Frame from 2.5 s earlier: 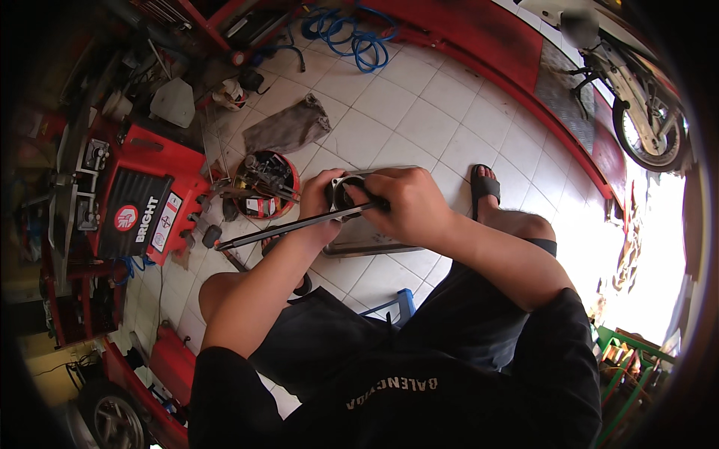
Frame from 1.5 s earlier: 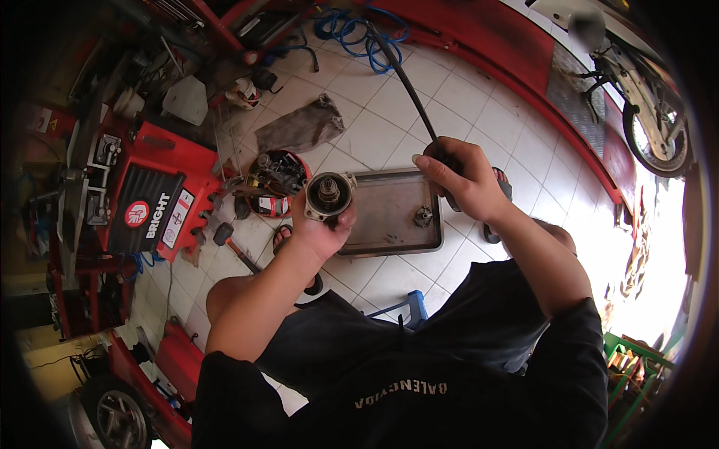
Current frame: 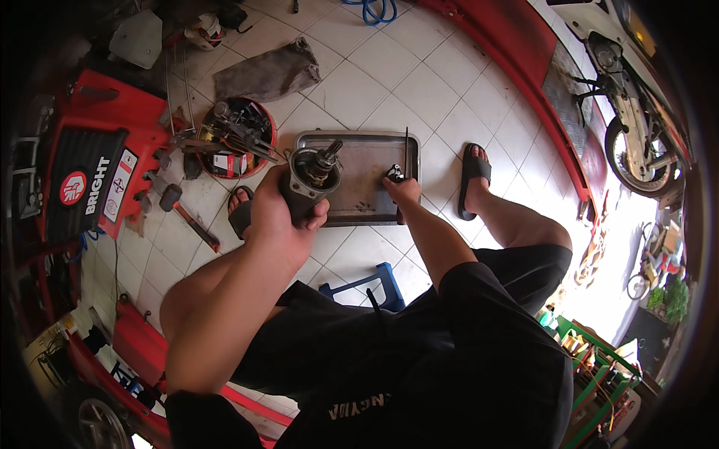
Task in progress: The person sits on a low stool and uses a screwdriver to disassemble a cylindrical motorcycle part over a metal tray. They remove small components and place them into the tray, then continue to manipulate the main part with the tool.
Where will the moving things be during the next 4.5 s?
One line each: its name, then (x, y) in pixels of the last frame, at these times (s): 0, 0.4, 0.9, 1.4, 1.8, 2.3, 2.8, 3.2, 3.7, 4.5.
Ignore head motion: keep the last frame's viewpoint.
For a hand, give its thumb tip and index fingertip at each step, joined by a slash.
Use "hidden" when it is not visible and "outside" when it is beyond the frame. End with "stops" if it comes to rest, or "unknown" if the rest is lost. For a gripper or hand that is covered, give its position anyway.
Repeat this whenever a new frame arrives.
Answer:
cylindrical starter motor housing: (310, 180) (319, 152) (324, 166) (342, 168) (339, 176) (341, 181) (348, 170) (350, 167) (346, 165) (363, 176)
metal motor end cap: (394, 175) (397, 106) (447, 166) (420, 161) (397, 182) (394, 184) (401, 175) (401, 173) (410, 174) (398, 178)
long red-handled screwdriver: (406, 171) (438, 108) (527, 157) (494, 144) (458, 160) (445, 174) (461, 156) (465, 149) (460, 163) (447, 163)
left hand: (285, 164)/(305, 168) (280, 130)/(310, 135) (296, 147)/(317, 149) (309, 138)/(326, 150) (308, 142)/(325, 152) (311, 149)/(327, 157) (320, 137)/(332, 150) (324, 133)/(328, 139) (318, 133)/(333, 149) (337, 137)/(352, 157)
right hand: (383, 180)/(397, 187) (414, 120)/(398, 112) (463, 213)/(436, 140) (428, 206)/(427, 144) (414, 227)/(410, 165) (410, 228)/(402, 165) (424, 205)/(398, 170) (415, 212)/(401, 159) (448, 199)/(395, 175) (403, 224)/(410, 156)

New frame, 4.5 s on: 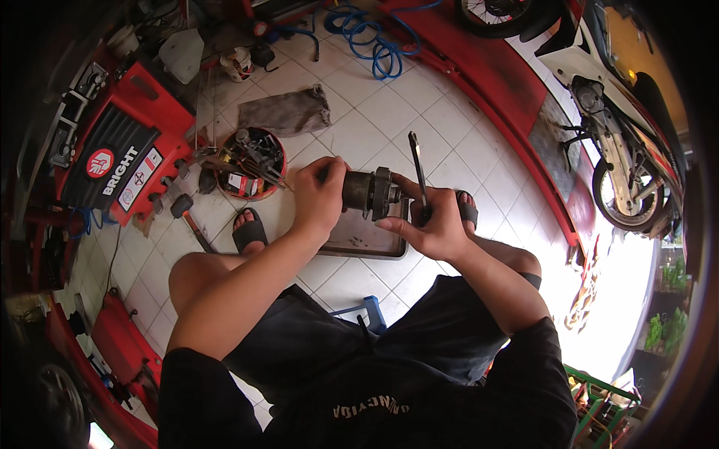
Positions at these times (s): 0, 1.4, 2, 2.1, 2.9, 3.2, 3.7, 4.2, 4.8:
cylindrical starter motor housing: (355, 191) (343, 186) (365, 201) (362, 201) (365, 198) (365, 202) (367, 208) (368, 208) (354, 201)
metal motor end cap: (382, 193) (369, 180) (391, 205) (389, 205) (389, 206) (388, 209) (391, 218) (396, 221) (364, 209)
long red-handled screwdriver: (421, 182) (432, 167) (429, 196) (423, 209) (434, 229) (437, 230) (424, 263) (432, 274) (443, 238)
left hand: (338, 158)/(348, 175) (337, 158)/(345, 169) (348, 168)/(361, 182) (346, 168)/(358, 183) (346, 166)/(354, 179) (346, 168)/(354, 183) (347, 172)/(354, 187) (359, 176)/(360, 185) (345, 173)/(360, 174)
right hand: (383, 229)/(393, 177) (386, 225)/(404, 155) (380, 247)/(390, 177) (377, 246)/(389, 175) (379, 242)/(392, 172) (378, 245)/(392, 175) (380, 247)/(393, 185) (379, 242)/(396, 184) (374, 249)/(403, 150)

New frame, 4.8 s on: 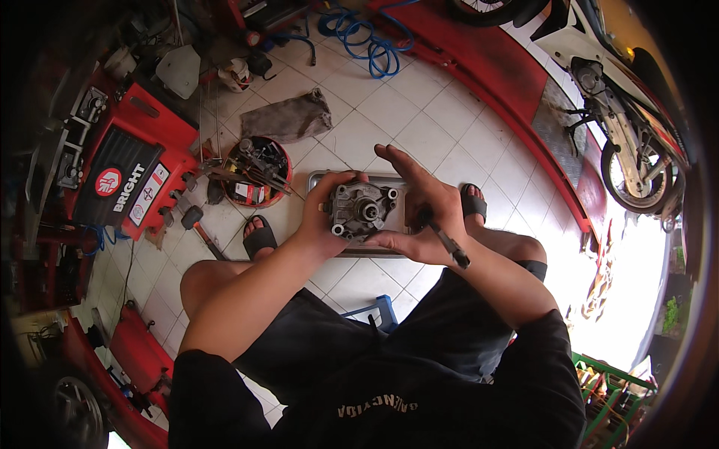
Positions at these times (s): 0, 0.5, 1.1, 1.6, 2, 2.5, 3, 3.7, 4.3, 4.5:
cylindrical starter motor housing: (352, 202) (345, 206) (332, 202) (336, 209) (356, 221) (364, 205) (376, 185) (278, 181) (188, 201) (189, 196)
metal motor end cap: (363, 210) (353, 222) (335, 214) (339, 237) (357, 249) (364, 211) (351, 202) (255, 154) (234, 183) (232, 176)
long red-handled screwdriver: (440, 233) (457, 216) (454, 182) (448, 178) (418, 256) (415, 163) (355, 245) (458, 172) (370, 230) (363, 231)
left hand: (341, 176)/(356, 175) (343, 177)/(361, 192) (331, 171)/(347, 184) (335, 179)/(352, 198) (361, 192)/(376, 214) (352, 164)/(385, 188) (345, 154)/(383, 173) (264, 135)/(301, 146) (186, 157)/(228, 152) (196, 153)/(235, 148)
right hand: (372, 249)/(393, 148) (382, 250)/(392, 165) (386, 220)/(385, 183) (388, 246)/(383, 227) (389, 259)/(403, 252) (388, 206)/(388, 212) (365, 230)/(381, 221) (396, 182)/(401, 185) (371, 246)/(377, 241) (369, 241)/(371, 239)

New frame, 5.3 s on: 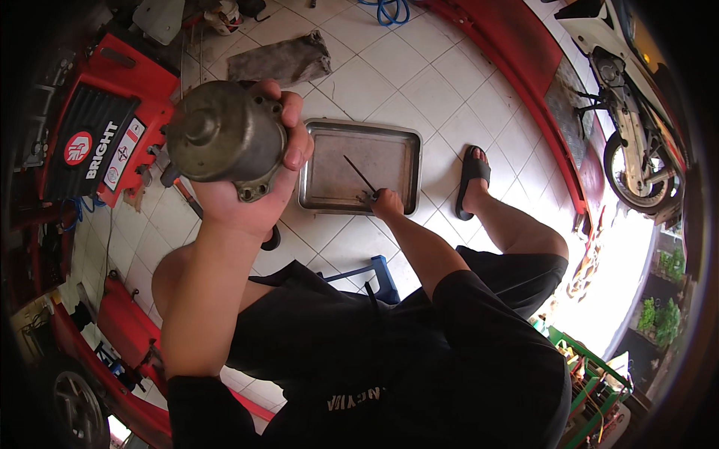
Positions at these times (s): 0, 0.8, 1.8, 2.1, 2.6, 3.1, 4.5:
cylindrical starter motor housing: (225, 132) (231, 100) (383, 139) (386, 138) (390, 136) (383, 130) (385, 136)
long red-handled screwdriver: (368, 185) (370, 176) (487, 173) (485, 168) (485, 166) (474, 165) (482, 146)
left hand: (184, 104)/(273, 87) (212, 84)/(267, 68) (299, 69)/(372, 90) (305, 69)/(374, 90) (311, 71)/(371, 86) (309, 72)/(371, 87) (316, 85)/(371, 94)
right hand: (372, 199)/(378, 197) (372, 186)/(375, 185) (371, 197)/(380, 153) (370, 189)/(380, 144) (371, 181)/(380, 152) (368, 179)/(380, 165) (375, 174)/(394, 172)

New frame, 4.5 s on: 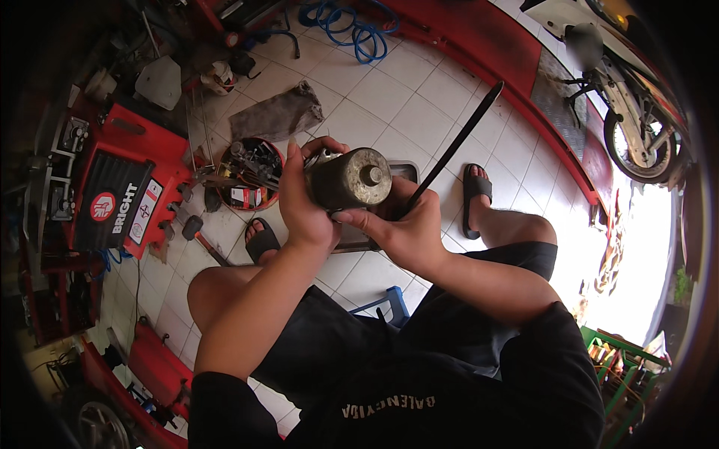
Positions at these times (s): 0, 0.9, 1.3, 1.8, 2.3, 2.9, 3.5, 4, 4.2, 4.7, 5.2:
cylindrical starter motor housing: (349, 180) (345, 194) (344, 187) (346, 187) (346, 187) (347, 186) (343, 187) (348, 190) (346, 187) (346, 191) (285, 165)
metal motor end cap: (318, 164) (317, 166) (315, 165) (317, 164) (318, 165) (318, 164) (312, 168) (315, 169) (311, 167) (313, 170) (305, 172)
long red-handled screwdriver: (438, 168) (454, 216) (452, 221) (445, 239) (435, 221) (429, 202) (429, 208) (421, 198) (419, 192) (421, 173) (452, 128)
small metal screw: hidden (332, 224) (336, 223) (335, 222) (338, 222) (335, 220) (333, 225) (335, 223) (332, 222) (333, 225) (297, 207)
left hand: (284, 148)/(332, 146) (272, 148)/(330, 150) (273, 148)/(329, 148) (279, 148)/(331, 146) (279, 150)/(331, 150) (280, 152)/(325, 148) (275, 153)/(326, 151) (270, 154)/(324, 154) (262, 155)/(324, 156) (268, 160)/(320, 155) (269, 155)/(308, 150)
right hand: (343, 214)/(364, 210) (354, 226)/(363, 214) (350, 231)/(363, 217) (350, 230)/(366, 216) (351, 227)/(368, 220) (350, 230)/(365, 217) (353, 233)/(365, 219) (350, 231)/(365, 222) (349, 228)/(364, 218) (351, 228)/(366, 227) (456, 135)/(458, 84)

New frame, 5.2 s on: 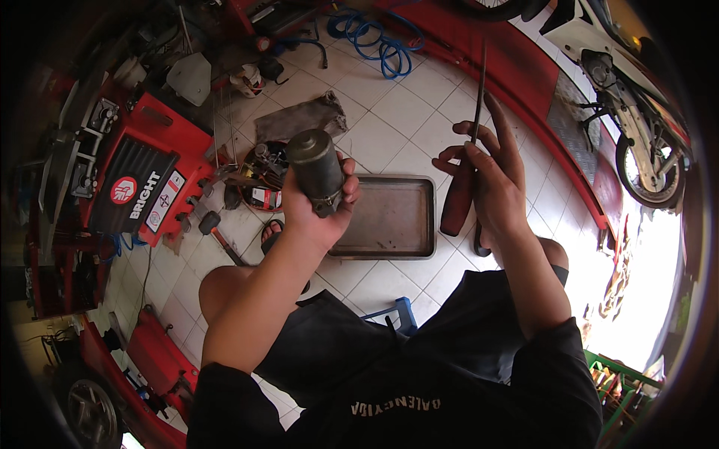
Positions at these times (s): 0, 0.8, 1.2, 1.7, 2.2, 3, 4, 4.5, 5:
cylindrical starter motor housing: (316, 166) (351, 184) (358, 184) (363, 187) (369, 191) (374, 197) (381, 206) stops
metal motor end cap: (335, 173) (324, 174) (331, 175) (334, 175) (341, 181) (351, 193) (357, 201) stops
long red-handled screwdriver: (472, 144) (501, 170) (492, 186) (494, 186) (493, 184) (499, 192) (500, 199) (503, 201) (490, 203)
small metal screw: (324, 207) (343, 216) (350, 218) (353, 217) (356, 224) (359, 232) (366, 239) stops
left hand: (301, 155)/(338, 154) (295, 149)/(338, 158) (303, 149)/(344, 157) (306, 150)/(348, 161) (314, 153)/(359, 172) (329, 162)/(370, 175) (338, 168)/(381, 182) (341, 168)/(386, 182) (346, 170)/(392, 187)
right hand: (475, 149)/(480, 103) (508, 171)/(491, 161) (484, 195)/(470, 186) (475, 193)/(463, 181) (456, 195)/(446, 169) (456, 203)/(442, 158) (438, 223)/(441, 195) (449, 217)/(441, 191) (439, 222)/(427, 211)

